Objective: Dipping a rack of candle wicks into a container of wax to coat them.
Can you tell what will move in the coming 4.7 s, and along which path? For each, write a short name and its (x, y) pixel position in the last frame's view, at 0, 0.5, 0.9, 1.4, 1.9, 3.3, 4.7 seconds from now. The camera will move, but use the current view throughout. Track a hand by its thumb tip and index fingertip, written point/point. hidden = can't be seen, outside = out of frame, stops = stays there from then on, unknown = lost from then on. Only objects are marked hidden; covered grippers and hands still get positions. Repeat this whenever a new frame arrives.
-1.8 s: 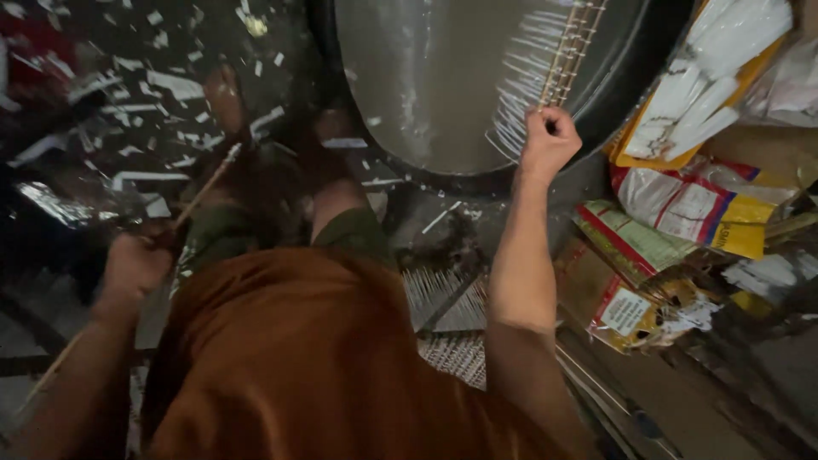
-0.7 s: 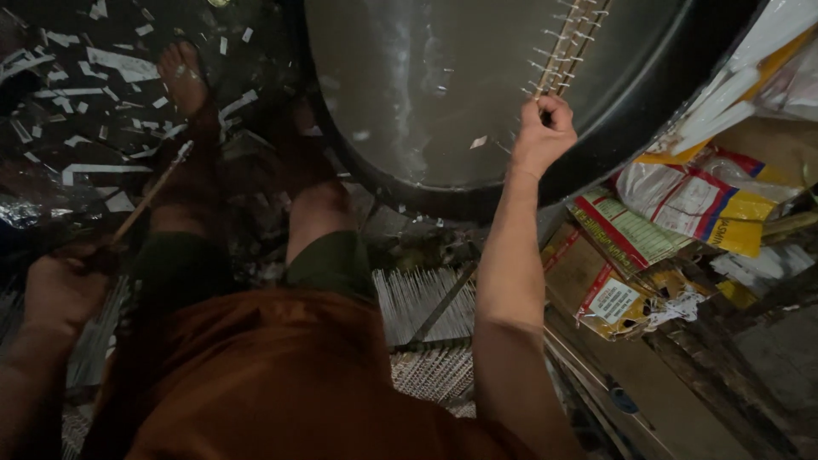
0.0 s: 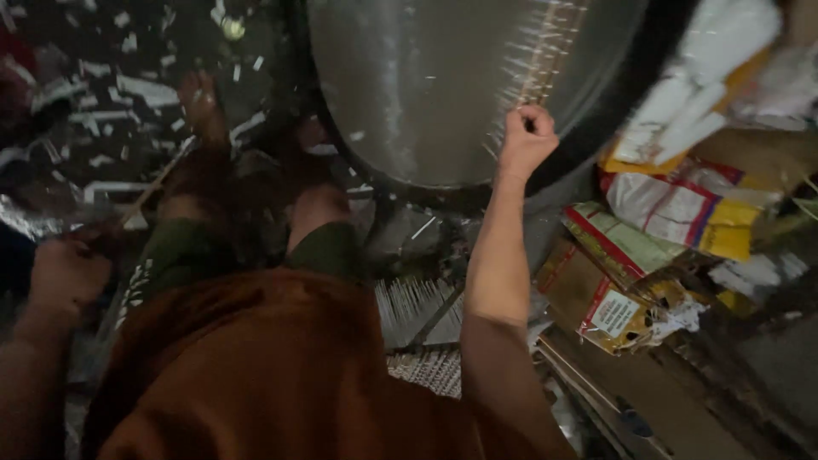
bunch of wooden rods with hanging candle wicks: (547, 54) (609, 4) (648, 33) (733, 37) (763, 109) outside (780, 161)
wax-tipped wooden stick: (115, 227) (92, 186) (60, 120) outside hidden outside hidden
left hand: (98, 256)/(102, 240) (76, 210)/(84, 222) (52, 130)/(61, 124) outside unknown
right hand: (516, 115)/(517, 113) (569, 138)/(579, 137) (599, 159)/(614, 158) (653, 248)/(676, 245) (716, 355)/(737, 367) outside (726, 370)/(756, 382)

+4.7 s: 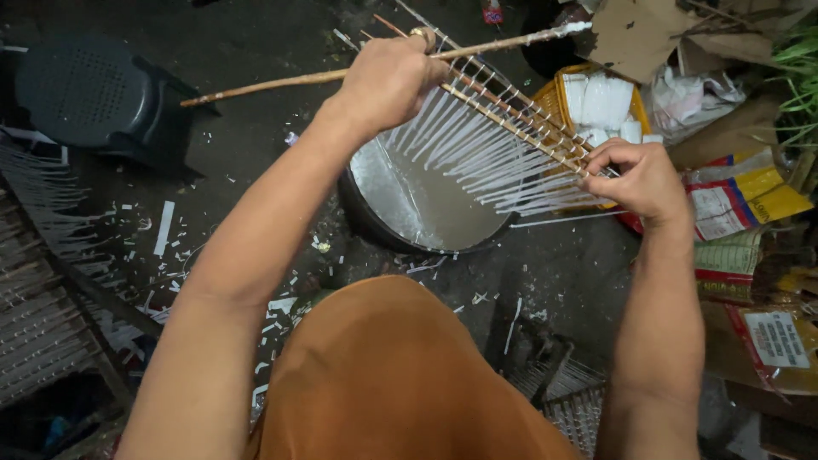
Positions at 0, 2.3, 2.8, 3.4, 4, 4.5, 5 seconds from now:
bunch of wooden rods with hanging candle wicks: (492, 112) hidden hidden (378, 27) (242, 68) (150, 87) (129, 104)
wax-tipped wooden stick: (390, 66) (321, 240) (323, 254) (318, 272) (258, 295) (180, 292) (192, 291)
left hand: (434, 79)/(450, 76) (357, 219)/(355, 223) (344, 238)/(348, 231) (326, 254)/(335, 253) (266, 279)/(269, 266) (191, 285)/(186, 262) (199, 276)/(201, 259)

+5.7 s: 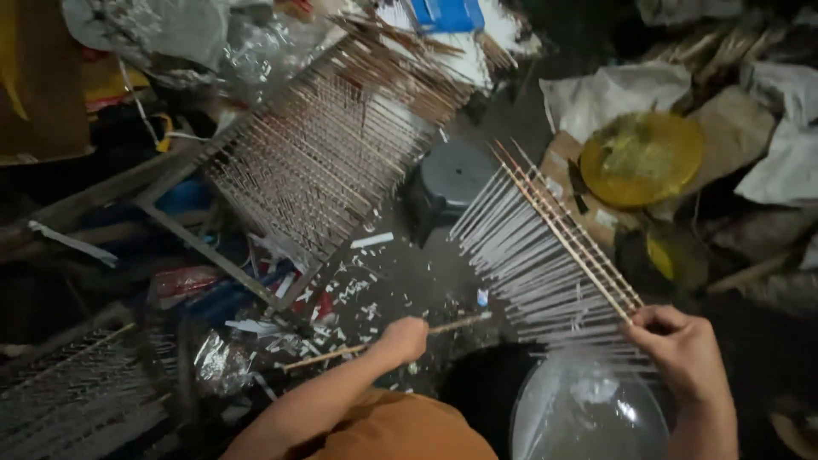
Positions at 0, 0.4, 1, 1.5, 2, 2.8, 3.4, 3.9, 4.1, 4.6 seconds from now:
wax-tipped wooden stick: (390, 341) (378, 357) (378, 358) (379, 364) (380, 367) (397, 354) (450, 338) (424, 346) (416, 351) (409, 361)
left hand: (416, 338)/(418, 343) (407, 354)/(411, 362) (412, 352)/(410, 363) (413, 359)/(414, 367) (415, 359)/(415, 366) (426, 348)/(429, 344) (476, 336)/(481, 329) (463, 341)/(457, 344) (453, 351)/(448, 353) (431, 366)/(430, 368)
right hand: (624, 330)/(633, 332) (617, 321)/(628, 328) (614, 323)/(623, 327) (614, 329)/(622, 332) (615, 328)/(621, 332) (611, 330)/(617, 323) (610, 329)/(616, 324) (623, 334)/(628, 332) (624, 333)/(630, 330) (627, 326)/(638, 331)

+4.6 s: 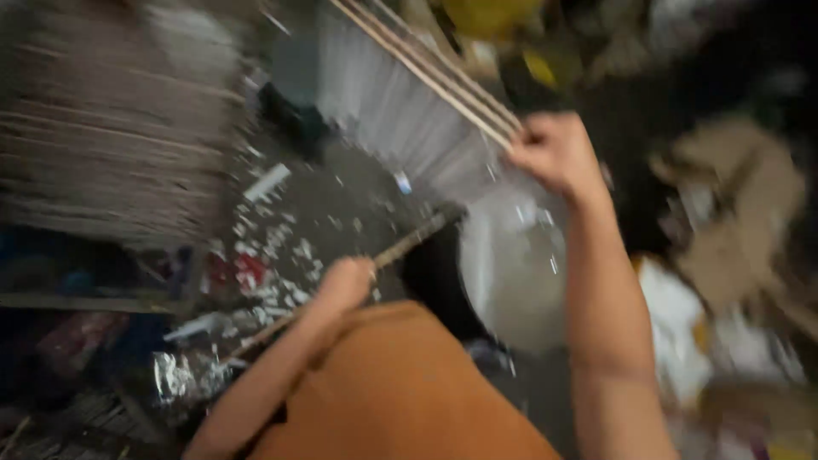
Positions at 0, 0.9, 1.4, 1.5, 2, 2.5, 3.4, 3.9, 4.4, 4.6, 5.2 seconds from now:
bunch of wooden rods with hanging candle wicks: (419, 83) (442, 96) (406, 64) (408, 59) (447, 86) (412, 73) (420, 74) (440, 89) (454, 108) (464, 112) (480, 119)
wax-tipped wooden stick: (345, 281) (381, 253) (363, 261) (365, 256) (341, 277) (363, 252) (380, 255) (337, 287) (368, 272) (384, 262) (340, 285)
left hand: (367, 275)/(369, 276) (404, 245)/(409, 239) (398, 246)/(396, 252) (398, 247)/(396, 252) (375, 262)/(369, 269) (404, 239)/(405, 232) (413, 250)/(407, 251) (364, 278)/(366, 282) (387, 266)/(392, 260) (406, 254)/(410, 249) (376, 270)/(374, 273)
right hand: (512, 153)/(522, 153) (502, 153)/(505, 154) (502, 155)/(510, 152) (504, 155)/(509, 152) (504, 149)/(509, 150) (491, 148)/(506, 152) (512, 154)/(513, 146) (506, 144)/(519, 147) (491, 143)/(502, 147) (492, 142)/(502, 144) (508, 148)/(517, 149)

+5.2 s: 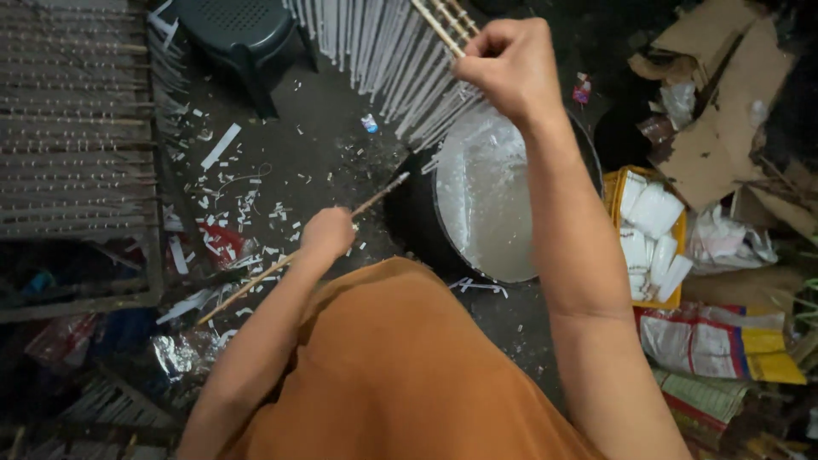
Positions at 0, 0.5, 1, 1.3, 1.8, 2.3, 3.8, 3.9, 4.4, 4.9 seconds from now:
bunch of wooden rods with hanging candle wicks: (419, 36) (397, 38) (368, 37) (339, 31) (276, 31) (211, 23) (81, 150) (61, 154) (16, 179) outside
wax-tipped wooden stick: (309, 247) (321, 220) (289, 250) (256, 251) (234, 239) (206, 255) (246, 307) (244, 309) (238, 333) (206, 354)
left hand: (344, 226)/(343, 228) (340, 201)/(342, 202) (311, 223)/(314, 227) (275, 224)/(280, 218) (250, 205)/(255, 204) (231, 218)/(237, 223) (253, 251)/(259, 252) (252, 252)/(256, 252) (243, 298)/(251, 299) (204, 314)/(204, 302)
right hand: (457, 67)/(467, 68) (448, 77)/(462, 76) (425, 75)/(436, 76) (414, 83)/(417, 72) (364, 88)/(370, 74) (325, 82)/(329, 68) (188, 124)/(206, 123) (169, 135)/(190, 132) (134, 152)/(142, 146) (120, 154)/(123, 152)

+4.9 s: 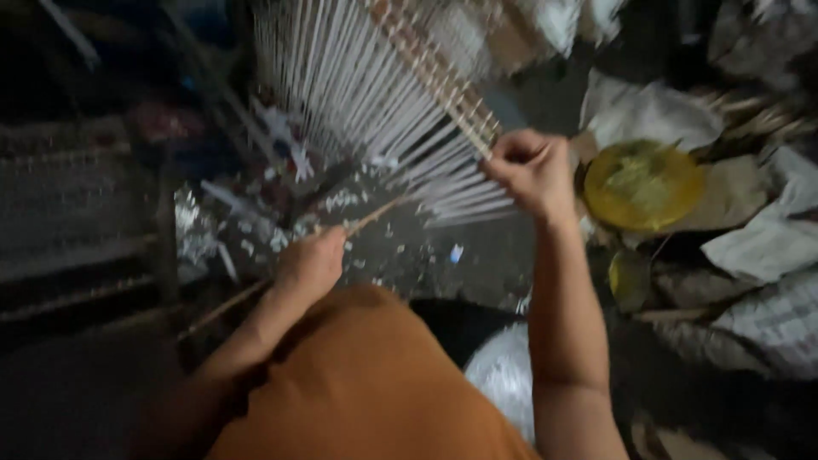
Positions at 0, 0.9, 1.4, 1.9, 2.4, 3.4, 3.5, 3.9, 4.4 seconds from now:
bunch of wooden rods with hanging candle wicks: (412, 79) (398, 57) (416, 95) (412, 97) (403, 98) (350, 58) (344, 52) (320, 16) outside
wax-tipped wooden stick: (304, 259) (294, 253) (280, 259) (289, 252) (274, 259) (253, 260) (250, 266) (200, 303) (182, 326)
left hand: (341, 241)/(345, 235) (332, 229)/(332, 226) (307, 245)/(307, 249) (333, 222)/(329, 228) (293, 240)/(294, 245) (267, 256)/(272, 262) (258, 261)/(264, 269) (223, 275)/(230, 281) (185, 298)/(202, 322)
right hand: (485, 160)/(492, 163) (472, 150)/(478, 149) (467, 157)/(475, 152) (463, 164)/(470, 157) (461, 161)/(469, 155) (420, 131)/(424, 127) (408, 123)/(413, 121) (365, 74)/(369, 68) (338, 59)/(355, 68)

